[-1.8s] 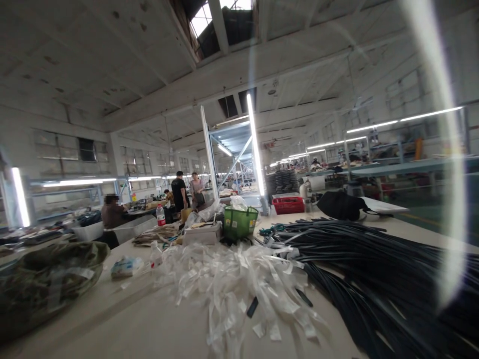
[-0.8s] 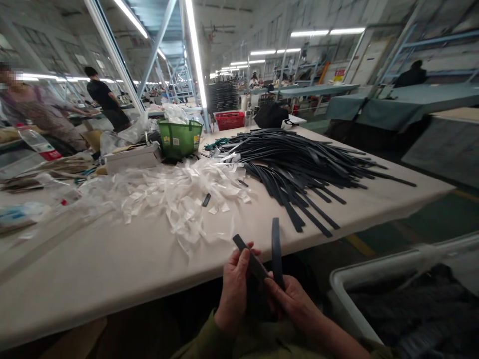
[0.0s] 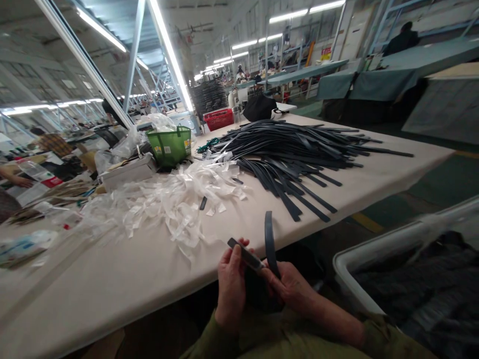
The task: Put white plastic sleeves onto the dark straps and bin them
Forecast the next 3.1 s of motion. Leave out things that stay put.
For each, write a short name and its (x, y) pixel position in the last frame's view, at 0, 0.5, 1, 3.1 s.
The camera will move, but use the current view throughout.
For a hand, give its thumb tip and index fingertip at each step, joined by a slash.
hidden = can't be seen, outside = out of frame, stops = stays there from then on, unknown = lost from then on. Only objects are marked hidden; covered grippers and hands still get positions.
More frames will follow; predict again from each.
dark strap: (262, 271) (263, 271) (285, 256) hidden
bunch of sleeved dark straps: (428, 297) (428, 297) (428, 297) (465, 324)
left hand: (243, 247)/(245, 243) (245, 247)/(249, 245) (278, 252)/(281, 250) (451, 274)/(427, 266)
right hand: (259, 267)/(265, 282) (257, 263)/(265, 281) (269, 232)/(264, 239) outside

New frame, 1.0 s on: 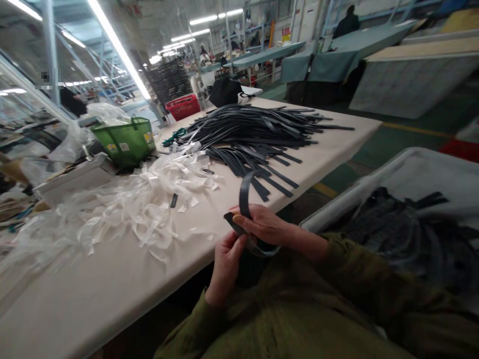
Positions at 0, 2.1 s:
bunch of sleeved dark straps: (408, 241) (388, 253)
left hand: (245, 235)/(249, 232) (378, 220)/(364, 217)
right hand: (233, 218)/(231, 226) (424, 266)/(420, 269)

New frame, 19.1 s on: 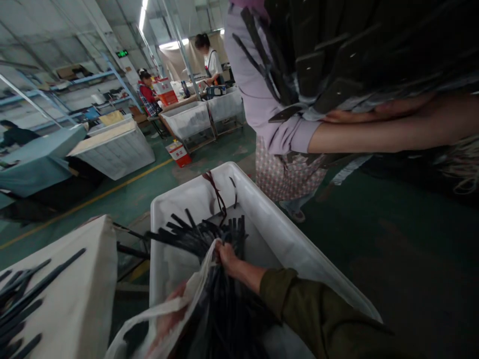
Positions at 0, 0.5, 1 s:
bunch of sleeved dark straps: (217, 281) (227, 274) (221, 279)
long white plastic sleeve: (191, 292) (208, 277) (201, 279)
right hand: (207, 238)/(206, 243) (202, 250)/(202, 257) (247, 241)/(249, 241)

